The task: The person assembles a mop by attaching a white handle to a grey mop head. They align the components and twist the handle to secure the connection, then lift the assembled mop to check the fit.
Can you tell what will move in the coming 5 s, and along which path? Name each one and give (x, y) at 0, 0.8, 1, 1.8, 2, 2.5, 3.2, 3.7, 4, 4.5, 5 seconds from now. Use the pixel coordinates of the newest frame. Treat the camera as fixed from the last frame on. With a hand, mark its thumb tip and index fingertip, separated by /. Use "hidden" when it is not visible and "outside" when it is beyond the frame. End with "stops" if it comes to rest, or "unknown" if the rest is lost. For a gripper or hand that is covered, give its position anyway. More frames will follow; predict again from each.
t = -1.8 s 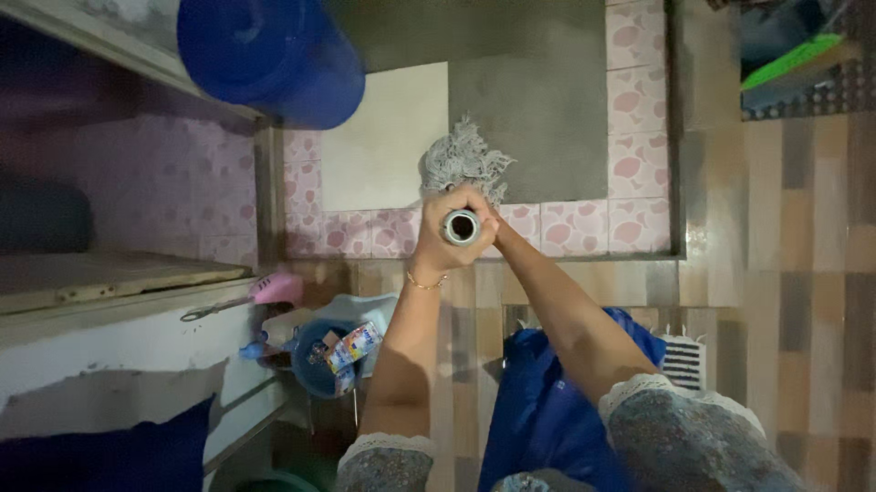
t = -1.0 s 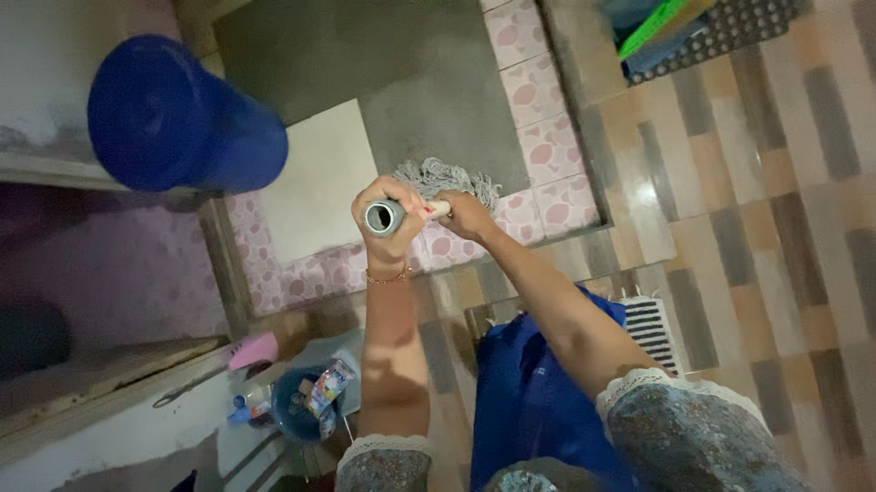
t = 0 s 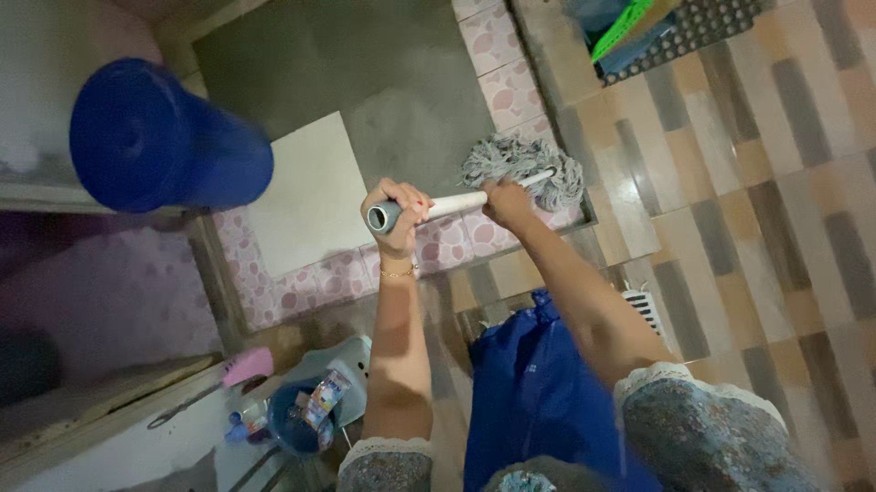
string mop with white handle and grey head: (479, 197) (417, 222) (400, 230) (364, 254) (362, 260) (377, 241) (428, 218) (492, 191) (508, 180) (515, 175) (519, 169)
left hand: (416, 204)/(403, 208) (354, 236)/(341, 243) (339, 245)/(327, 252) (339, 271)/(325, 278) (349, 270)/(335, 278) (395, 258)/(379, 264) (448, 201)/(432, 212) (496, 168)/(482, 180) (511, 156)/(497, 168) (524, 147)/(510, 159) (528, 137)/(513, 149)
right hand: (488, 207)/(485, 193) (426, 238)/(427, 224) (408, 245)/(407, 232) (354, 275)/(354, 264) (350, 281)/(350, 267) (376, 264)/(369, 252) (448, 240)/(443, 220) (497, 211)/(492, 191) (509, 200)/(508, 183) (514, 197)/(511, 180) (515, 192)/(515, 175)

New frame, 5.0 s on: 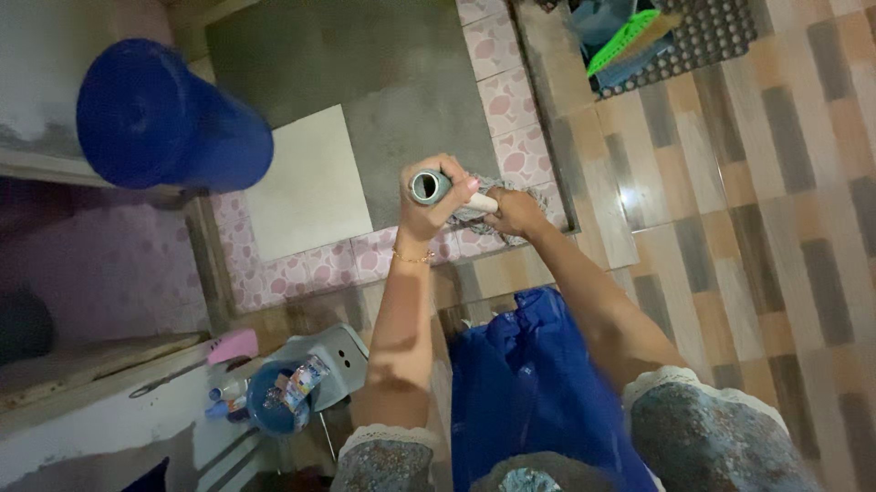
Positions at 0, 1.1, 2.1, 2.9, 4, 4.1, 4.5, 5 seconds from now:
string mop with white handle and grey head: (482, 202) (489, 207) (460, 223) (438, 229) (411, 182) (413, 178) (424, 174) (453, 168)
left hand: (473, 180)/(459, 191) (469, 187)/(458, 193) (414, 233)/(400, 233) (357, 280)/(376, 277) (381, 307)/(378, 297) (390, 297)/(388, 287) (417, 289)/(412, 262) (459, 306)/(454, 274)
right hand: (488, 220)/(489, 202) (489, 223)/(493, 210) (423, 242)/(434, 233) (414, 243)/(426, 219) (412, 201)/(411, 199) (413, 206)/(414, 203) (423, 207)/(427, 202) (450, 233)/(456, 222)

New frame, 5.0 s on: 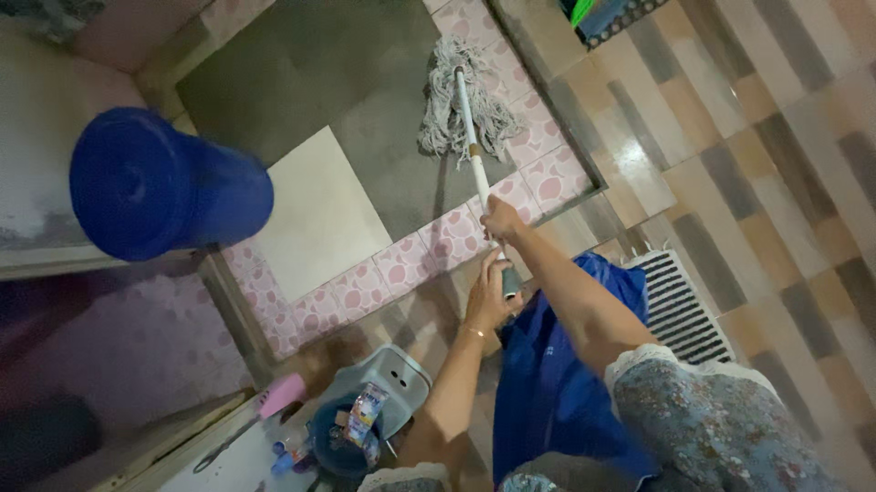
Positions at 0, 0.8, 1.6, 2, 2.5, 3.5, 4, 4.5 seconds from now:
string mop with white handle and grey head: (474, 150) (478, 97) (462, 59) (443, 68) (439, 65) (486, 73) (488, 75) (456, 110)
left hand: (521, 292)/(507, 261) (521, 194)/(518, 179) (483, 103)/(473, 90) (455, 57)/(448, 51) (435, 30)/(433, 28) (512, 61)/(505, 59) (483, 72)/(478, 65) (429, 94)/(411, 95)
right hand: (484, 218)/(485, 206) (496, 166)/(485, 141) (447, 111)/(448, 92) (438, 98)/(430, 69) (432, 95)/(438, 69) (473, 102)/(477, 87) (482, 100)/(482, 82) (461, 120)/(459, 110)

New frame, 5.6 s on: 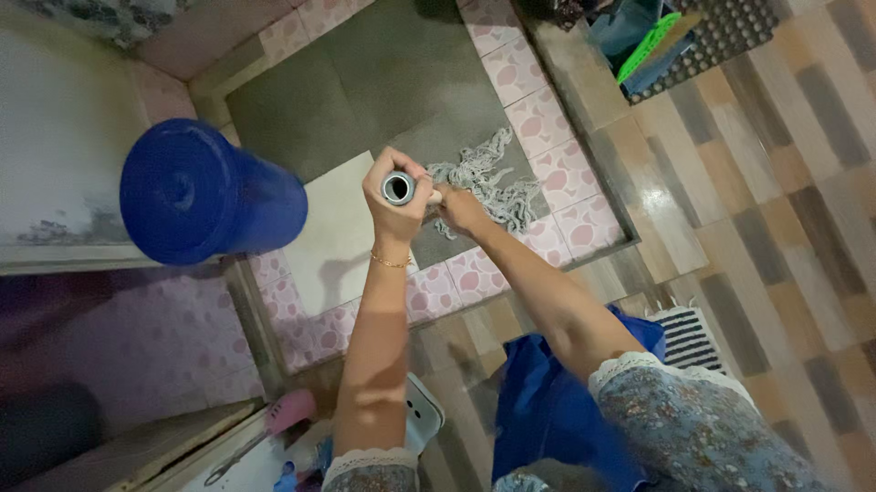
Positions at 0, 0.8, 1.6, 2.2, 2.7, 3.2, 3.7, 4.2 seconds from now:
string mop with white handle and grey head: (443, 191) (459, 187) (513, 164) (548, 142) (561, 127) (560, 127) (529, 142) (516, 167)
left hand: (423, 175)/(414, 175) (447, 184)/(429, 183) (521, 149)/(509, 146) (547, 126)/(535, 125) (549, 117)/(537, 100) (529, 97)/(507, 93) (559, 113)/(538, 110) (540, 147)/(519, 141)
right hand: (436, 206)/(435, 195) (448, 204)/(446, 192) (499, 183)/(497, 165) (535, 160)/(534, 148) (543, 149)/(544, 130) (511, 149)/(532, 141) (492, 170)/(499, 155) (479, 183)/(485, 166)

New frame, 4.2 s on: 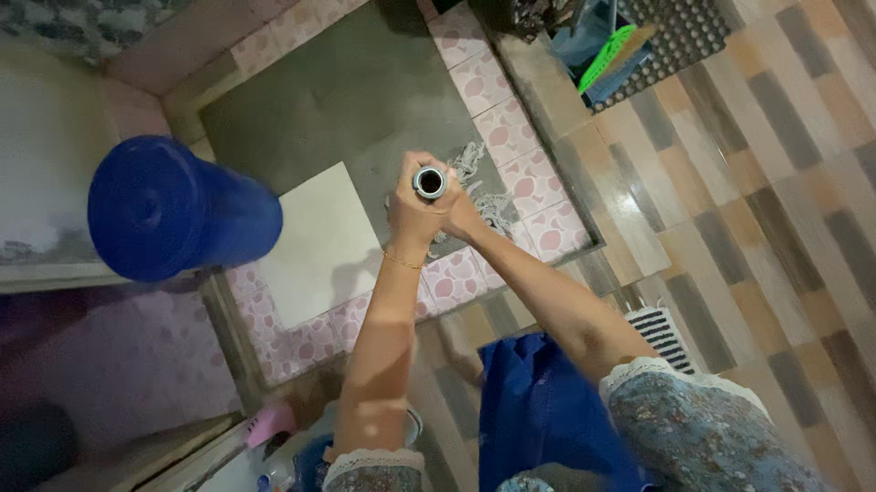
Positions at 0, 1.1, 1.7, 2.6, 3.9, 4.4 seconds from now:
string mop with white handle and grey head: (445, 190) (380, 260) (351, 283) (395, 216) (470, 142) (462, 154)
left hand: (456, 174)/(436, 168) (397, 263)/(373, 254) (417, 303)/(402, 279) (464, 242)/(455, 221) (481, 194)/(460, 177) (444, 205)/(450, 191)
right hand: (417, 204)/(424, 188) (374, 271)/(377, 259) (372, 281)/(374, 269) (422, 220)/(425, 208) (476, 165)/(467, 150) (450, 176)/(448, 182)

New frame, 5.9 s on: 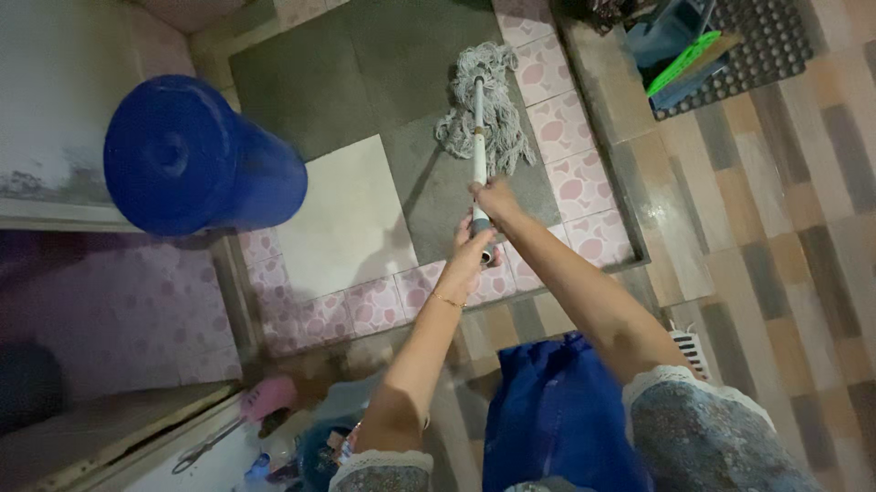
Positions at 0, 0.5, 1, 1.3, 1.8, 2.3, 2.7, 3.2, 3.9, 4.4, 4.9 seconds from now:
string mop with white handle and grey head: (479, 139) (473, 139) (471, 133) (451, 112) (446, 126) (441, 122) (432, 110) (414, 91) (385, 62) (377, 66) (398, 70)
left hand: (489, 230)/(480, 215) (482, 222)/(467, 210) (483, 229)/(467, 212) (478, 233)/(457, 206) (469, 219)/(459, 205) (462, 209)/(450, 196) (465, 206)/(449, 186) (411, 151)/(414, 138) (388, 77)/(372, 67) (363, 73)/(354, 58) (390, 70)/(379, 63)
right hand: (473, 186)/(480, 188) (467, 189)/(467, 192) (464, 192)/(475, 183) (455, 182)/(463, 167) (451, 185)/(462, 179) (448, 182)/(461, 166) (443, 174)/(455, 159) (432, 144)/(416, 116) (399, 108)/(395, 92) (380, 106)/(385, 85) (397, 107)/(397, 93)

